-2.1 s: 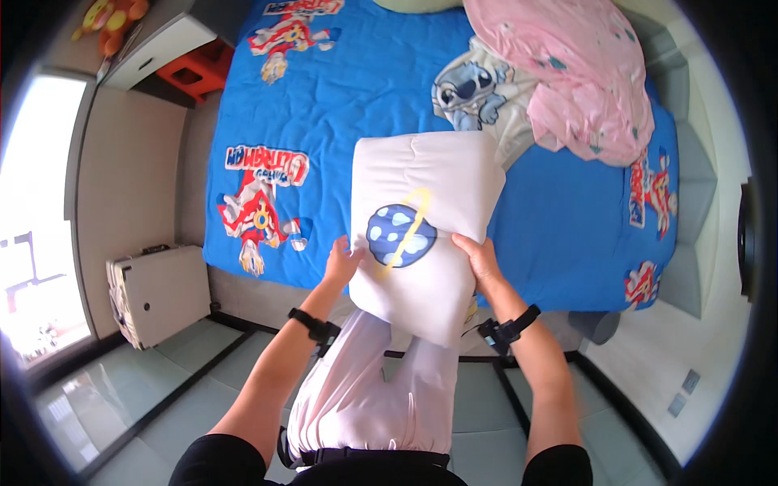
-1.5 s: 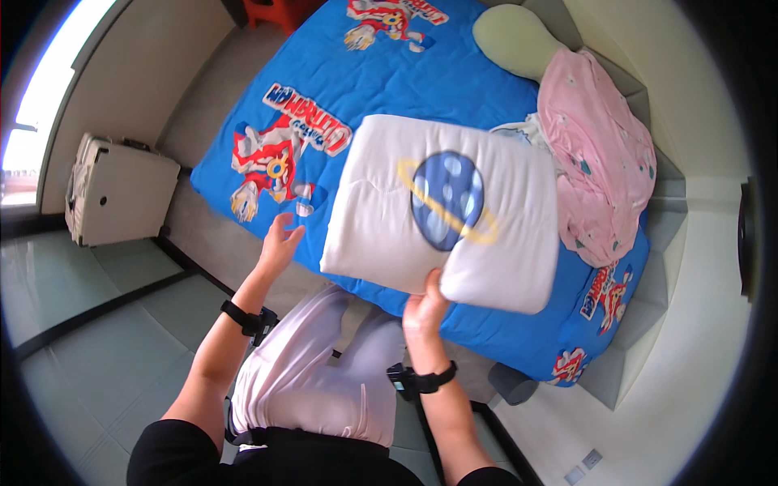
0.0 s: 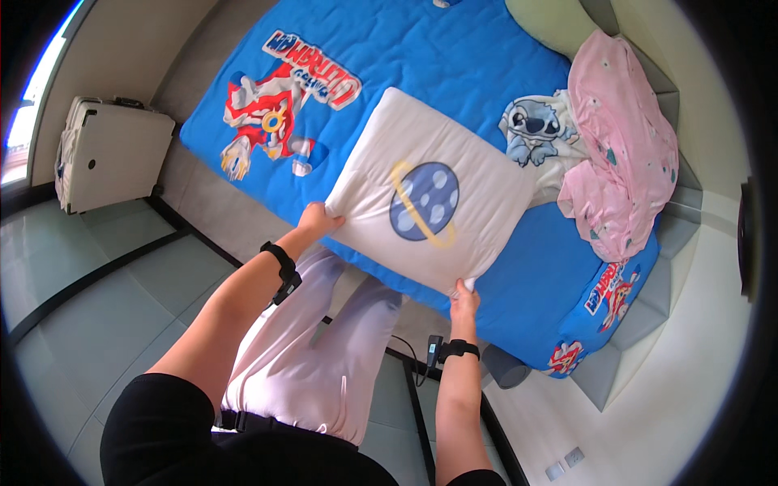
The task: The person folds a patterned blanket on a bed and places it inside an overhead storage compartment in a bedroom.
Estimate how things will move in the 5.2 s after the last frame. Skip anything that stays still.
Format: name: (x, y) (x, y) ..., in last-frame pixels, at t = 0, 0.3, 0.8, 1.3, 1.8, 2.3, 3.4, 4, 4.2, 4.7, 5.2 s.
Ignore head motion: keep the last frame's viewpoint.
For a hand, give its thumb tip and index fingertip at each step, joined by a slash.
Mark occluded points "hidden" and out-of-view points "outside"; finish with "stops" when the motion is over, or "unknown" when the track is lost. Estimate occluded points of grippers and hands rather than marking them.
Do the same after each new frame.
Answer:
white blanket with planet print: (429, 192) (431, 186) (433, 187) (419, 262) (375, 286) (216, 251) (97, 164) (64, 122) (66, 120) (91, 44) hidden
left hand: (344, 219)/(330, 211) (355, 203)/(323, 180) (364, 206)/(345, 180) (344, 261)/(345, 257) (273, 329)/(278, 304) (136, 272)/(146, 249) (62, 211)/(69, 195) (42, 165)/(48, 155) (46, 154)/(53, 145) (61, 73)/(70, 65) unknown
right hand: (458, 277)/(462, 276) (463, 265)/(479, 263) (468, 260)/(463, 255) (495, 286)/(484, 277) (487, 306)/(487, 274) (370, 295)/(381, 247) (153, 129)/(183, 105) (92, 86)/(107, 81) (90, 79)/(106, 73) (128, 8)/(148, 8) outside

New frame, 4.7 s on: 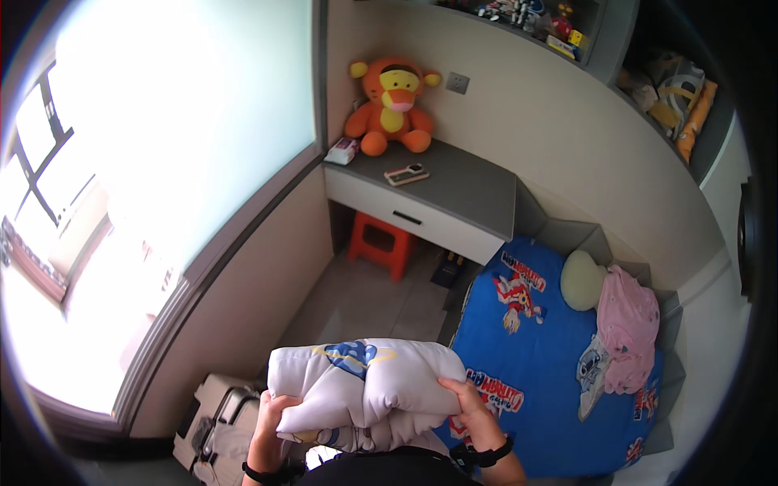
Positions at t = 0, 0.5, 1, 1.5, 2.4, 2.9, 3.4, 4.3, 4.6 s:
white blanket with planet print: (362, 389) (447, 292) (475, 220) (465, 192) (466, 199) (480, 213) (471, 220) (526, 370) (518, 419)
left hand: (294, 400)/(301, 391) (387, 283)/(394, 279) (420, 188)/(428, 184) (450, 227)/(446, 230) (431, 163)/(426, 167) (444, 184)/(436, 193) (441, 204)/(438, 204) (481, 328)/(502, 326) (487, 349)/(503, 354)
right hand: (442, 378)/(435, 372) (513, 314)/(506, 307) (550, 242)/(548, 241) (534, 219)/(535, 222) (478, 230)/(478, 235) (512, 238)/(520, 245) (486, 248)/(504, 246) (465, 411)/(477, 412) (467, 438)/(474, 440)

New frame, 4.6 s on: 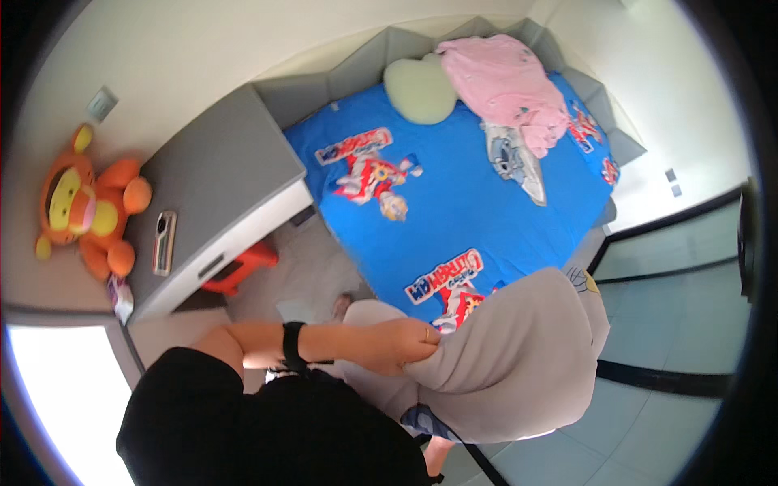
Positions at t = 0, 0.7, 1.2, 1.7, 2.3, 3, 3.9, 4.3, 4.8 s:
white blanket with planet print: (504, 362) (596, 226) outside hidden hidden hidden hidden hidden hidden
left hand: (414, 364)/(433, 357) (446, 227)/(472, 214) outside unknown
right hand: (476, 391)/(483, 379) (560, 276)/(563, 257) (629, 81)/(617, 64) unknown

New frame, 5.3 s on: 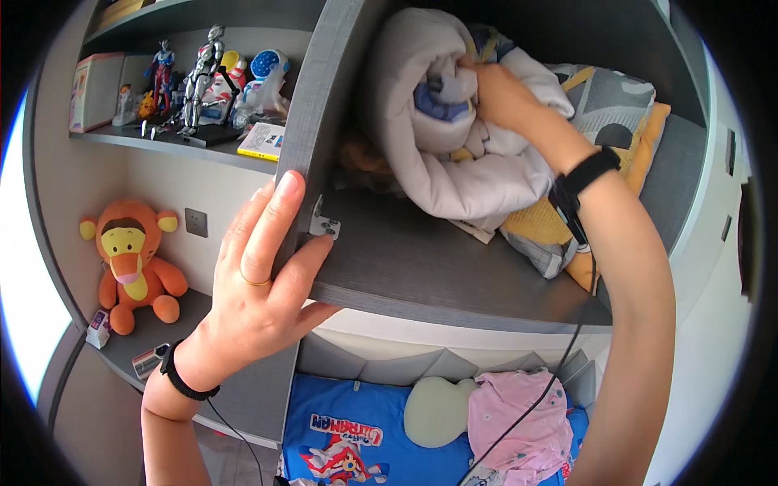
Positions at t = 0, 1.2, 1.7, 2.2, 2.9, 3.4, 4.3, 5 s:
white blanket with planet print: (456, 115) (487, 90) (506, 89) (463, 99) (409, 101) (440, 116) (449, 137) (436, 136)
left hand: (314, 289)/(317, 237) (441, 143)/(530, 121) (478, 152)/(546, 73) (467, 96)/(488, 56) (488, 136)/(482, 107) (465, 128)/(462, 108) (436, 98)/(449, 75) (393, 178)/(441, 93)
right hand: (475, 96)/(453, 53) (526, 89)/(519, 66) (526, 121)/(523, 89) (484, 120)/(493, 105) (476, 53)/(482, 60) (482, 57)/(478, 75) (475, 161)/(477, 96) (445, 80)/(448, 63)

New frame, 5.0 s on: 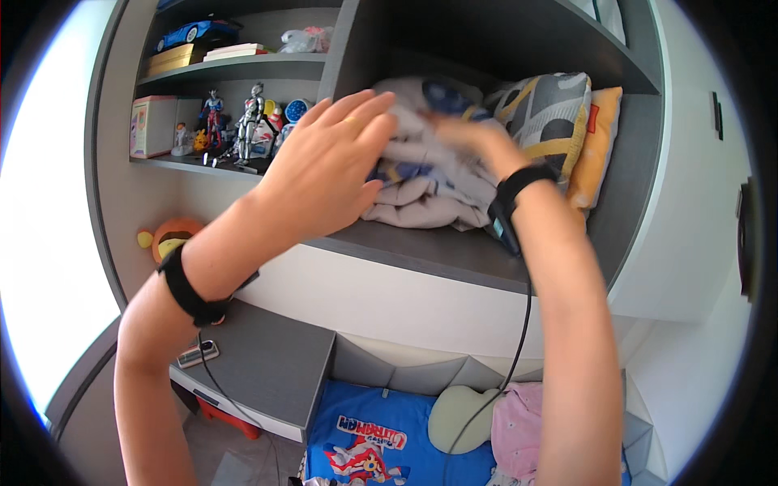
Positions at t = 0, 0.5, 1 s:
left hand: (370, 180)/(386, 130) (332, 198)/(312, 149) (326, 201)/(307, 150)
right hand: (423, 114)/(430, 100) (393, 84)/(408, 74) (467, 132)/(476, 128)

